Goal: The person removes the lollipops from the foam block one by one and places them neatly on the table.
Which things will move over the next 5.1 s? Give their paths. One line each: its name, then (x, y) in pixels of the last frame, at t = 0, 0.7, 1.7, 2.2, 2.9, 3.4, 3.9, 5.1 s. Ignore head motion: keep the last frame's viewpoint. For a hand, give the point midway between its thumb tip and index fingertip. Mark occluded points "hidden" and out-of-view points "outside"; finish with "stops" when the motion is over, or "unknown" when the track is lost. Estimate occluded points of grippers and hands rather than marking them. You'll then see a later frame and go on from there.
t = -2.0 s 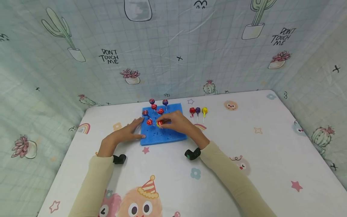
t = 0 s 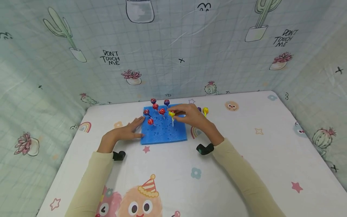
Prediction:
yellow lollipop: (172, 114) (193, 108) (216, 104) (215, 106) (214, 107) (212, 108) stops
right hand: (170, 115) (192, 108) (215, 105) (216, 106) (214, 107) (212, 108) stops

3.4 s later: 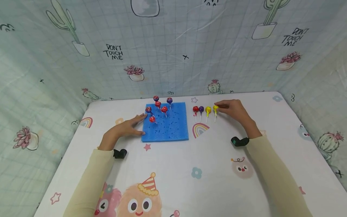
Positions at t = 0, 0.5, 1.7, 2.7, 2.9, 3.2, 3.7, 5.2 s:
right hand: (216, 107) (214, 108) (214, 107) (191, 102) (186, 102) (181, 104) (176, 103) (168, 100)

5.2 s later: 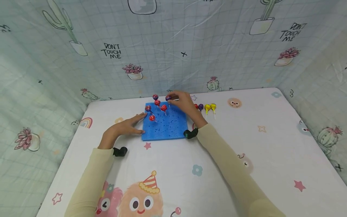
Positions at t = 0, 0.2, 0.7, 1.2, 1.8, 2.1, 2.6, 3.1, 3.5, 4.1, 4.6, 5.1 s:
purple lollipop: (168, 98) (168, 92) (181, 85) (186, 87) (193, 90) (197, 93) (207, 96) (222, 98) (224, 98) (225, 101) (223, 104) (220, 105)
right hand: (167, 98) (167, 93) (180, 85) (185, 87) (191, 91) (195, 93) (206, 96) (220, 99) (224, 99) (225, 102) (222, 105) (220, 105)

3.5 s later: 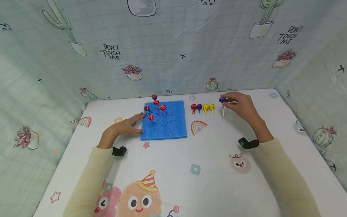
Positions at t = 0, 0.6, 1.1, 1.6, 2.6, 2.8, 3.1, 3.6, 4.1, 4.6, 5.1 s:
purple lollipop: (222, 99) (224, 102) (221, 105) (218, 106) stops
right hand: (222, 100) (223, 103) (220, 105) (218, 105) (220, 103) (219, 101) (211, 100) (191, 101) (171, 103) (162, 107) (161, 107)

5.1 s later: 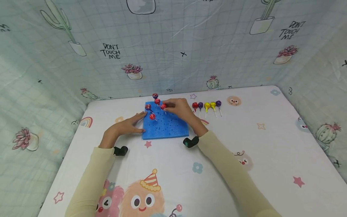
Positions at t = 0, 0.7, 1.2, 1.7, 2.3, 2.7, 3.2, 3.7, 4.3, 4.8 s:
red lollipop: (163, 107) (164, 102) (166, 100) (174, 99) (186, 96) (193, 93) (199, 92) (205, 93) (213, 96) (209, 105)
right hand: (162, 106) (163, 102) (166, 100) (173, 99) (186, 97) (193, 94) (199, 93) (204, 93) (211, 97) (210, 105)

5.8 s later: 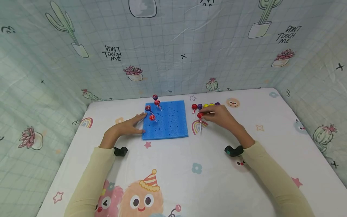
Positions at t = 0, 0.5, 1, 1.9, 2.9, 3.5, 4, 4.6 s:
red lollipop: (200, 115) (198, 118) (195, 120) (195, 120) (197, 121) stops
right hand: (201, 116) (198, 118) (196, 120) (196, 120) (196, 119) (194, 113) (180, 104) (163, 96)

